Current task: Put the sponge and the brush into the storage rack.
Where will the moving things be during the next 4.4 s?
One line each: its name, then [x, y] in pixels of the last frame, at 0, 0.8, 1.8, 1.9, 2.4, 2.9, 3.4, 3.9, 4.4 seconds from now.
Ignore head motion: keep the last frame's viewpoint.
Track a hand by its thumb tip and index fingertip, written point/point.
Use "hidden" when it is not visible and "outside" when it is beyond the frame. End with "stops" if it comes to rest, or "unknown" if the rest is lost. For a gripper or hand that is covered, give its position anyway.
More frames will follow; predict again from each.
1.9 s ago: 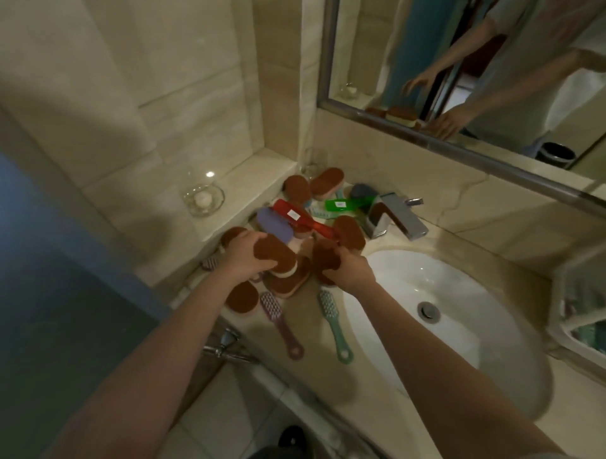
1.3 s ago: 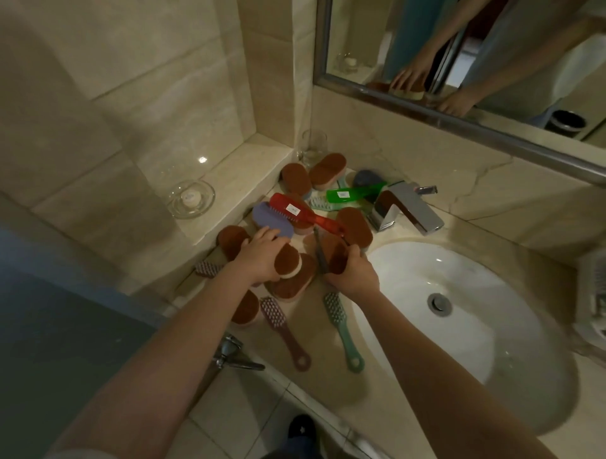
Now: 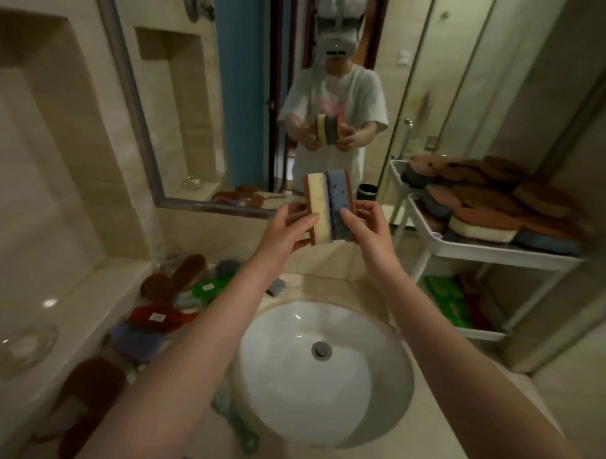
yellow sponge with brown top: [319, 208] [457, 177] [475, 189] [473, 192] [479, 193] stops
blue sponge with brown top: [340, 204] [520, 171] [506, 190] [506, 190] [513, 187] [517, 194] stops
left hand: [316, 215]/[311, 209] [475, 178]/[449, 170] [522, 180]/[468, 170] [519, 183]/[466, 171] [501, 173]/[470, 177] [418, 187]/[413, 190] [240, 271]/[237, 270] [173, 378]/[172, 379] [186, 435]/[165, 458]
right hand: [342, 209]/[347, 205] [520, 180]/[538, 169] [523, 198]/[518, 187] [523, 200]/[520, 187] [521, 196]/[521, 183] [437, 205]/[435, 199] [274, 288]/[274, 285] [221, 410]/[235, 376] [238, 429]/[256, 403]

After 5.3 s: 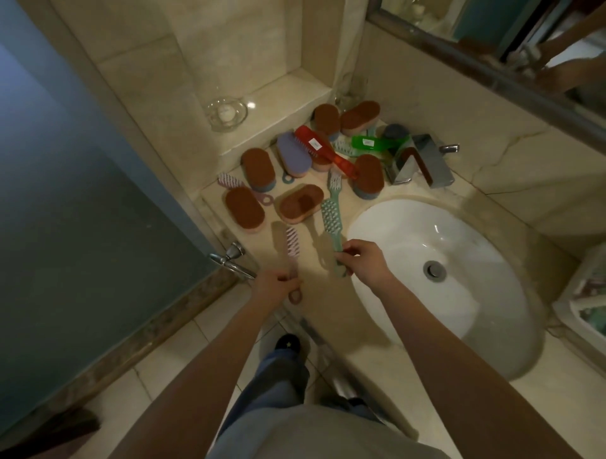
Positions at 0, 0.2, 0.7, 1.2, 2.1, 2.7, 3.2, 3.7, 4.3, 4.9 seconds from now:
pink scrub brush: [294, 262] [326, 247] [484, 267] [580, 314] [604, 343] outside [591, 298] hidden hidden hidden
green scrub brush: [335, 237] [370, 231] [534, 286] outside outside stops
pink sponge with brown top: [245, 208] [245, 208] [245, 208] [245, 208] [245, 208] [245, 208] [245, 208] [245, 208] [245, 208] [252, 219]
left hand: [301, 281]/[296, 286] [332, 268]/[329, 277] [476, 294]/[471, 301] [563, 339]/[555, 343] [582, 361]/[564, 362] outside outside [557, 274]/[558, 269] [317, 201]/[317, 198] [248, 229]/[262, 196]
right hand: [335, 256]/[338, 257] [369, 251]/[370, 255] [523, 308]/[518, 307] outside outside outside [586, 298]/[575, 299] outside [360, 224]/[363, 216] [308, 215]/[295, 185]

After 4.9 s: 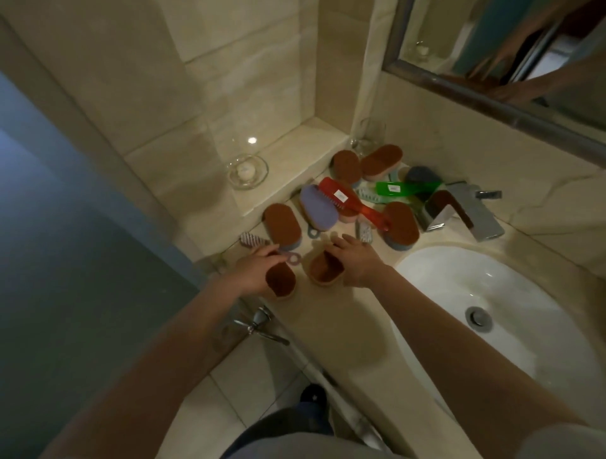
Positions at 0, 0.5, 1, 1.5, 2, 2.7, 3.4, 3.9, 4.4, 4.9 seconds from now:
pink sponge with brown top: [279, 279] [287, 271] [379, 214] outside outside outside stops
pink sponge with brown top: [327, 266] [336, 248] [409, 218] outside outside hidden hidden hidden hidden hidden
left hand: [278, 296]/[289, 256] [290, 289]/[288, 251] [380, 197]/[373, 193] outside outside outside outside outside unknown
right hand: [342, 275]/[325, 241] [334, 267]/[344, 242] [410, 230]/[415, 201] outside outside unknown

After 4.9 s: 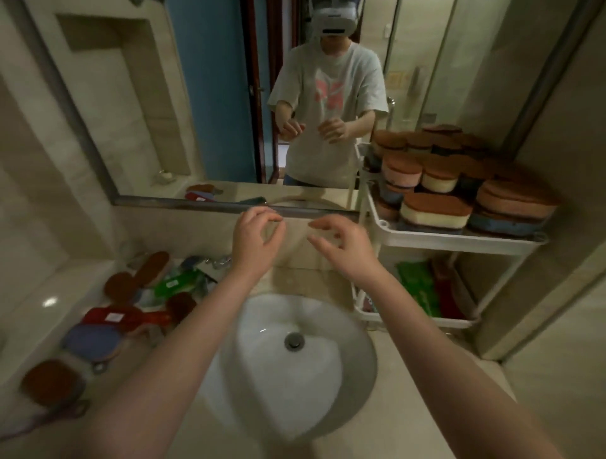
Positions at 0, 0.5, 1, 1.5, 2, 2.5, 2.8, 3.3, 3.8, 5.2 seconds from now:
red scrub brush: [125, 318] [125, 318] [125, 318] [136, 317] [136, 297] [145, 291] [214, 275] [346, 292] [422, 304] [438, 281]
blue sponge with brown top: [52, 382] [52, 382] [52, 382] [49, 382] [49, 371] [51, 327] [143, 287] [285, 288] [371, 303] [408, 298]
left hand: [283, 221]/[282, 219] [129, 307]/[127, 305] [75, 350]/[67, 350] [59, 360]/[18, 362] [83, 363]/[27, 364] [71, 329]/[25, 320] [164, 293]/[125, 272] [299, 298]/[273, 264] [387, 322]/[360, 281] [421, 318]/[397, 276]
right hand: [309, 234]/[309, 225] [170, 291]/[172, 285] [130, 319]/[145, 318] [138, 315]/[141, 312] [111, 318]/[119, 318] [123, 306]/[115, 310] [196, 293]/[197, 291] [335, 314]/[335, 305] [416, 324]/[421, 315] [436, 285]/[432, 285]

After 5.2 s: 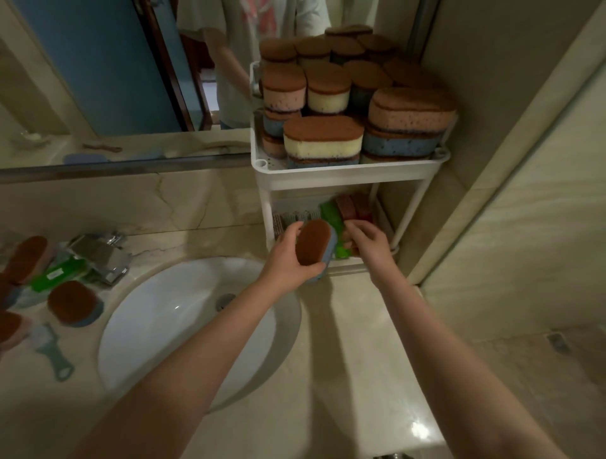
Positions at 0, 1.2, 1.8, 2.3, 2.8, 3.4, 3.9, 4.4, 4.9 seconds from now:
blue sponge with brown top: [315, 244] [327, 109] [331, 113] stops
blue sponge with brown top: [75, 304] [75, 304] [75, 304] [75, 304] [75, 304] [65, 296] [67, 294] outside [29, 190]
left hand: [327, 264]/[303, 221] [323, 115]/[315, 81] [315, 106]/[318, 85] [112, 156]/[118, 149] outside outside outside outside outside
right hand: [345, 225]/[343, 225] [393, 87]/[383, 100] [366, 92]/[368, 85] [149, 169]/[147, 154] [20, 291]/[34, 287] [47, 311]/[68, 291] [54, 311]/[69, 287] outside outside/[25, 160]

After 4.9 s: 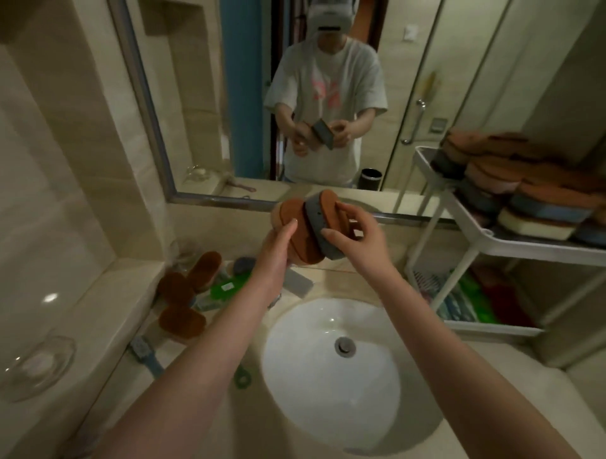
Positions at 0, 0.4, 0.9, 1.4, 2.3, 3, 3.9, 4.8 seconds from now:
pink sponge with purple and brown faces: [294, 230] [422, 190] [570, 159] outside outside outside outside hidden
blue sponge with brown top: [329, 224] [448, 186] [580, 162] outside outside outside outside hidden
left hand: [297, 220]/[299, 218] [408, 179]/[398, 182] [542, 159]/[525, 155] [566, 149]/[560, 149] [572, 138]/[553, 144] [585, 142]/[568, 158] [350, 198]/[345, 202] [114, 407]/[111, 423]
right hand: [324, 229]/[337, 203] [449, 187]/[463, 170] [578, 180]/outside outside outside outside [380, 205]/[378, 215] [169, 379]/[181, 366]

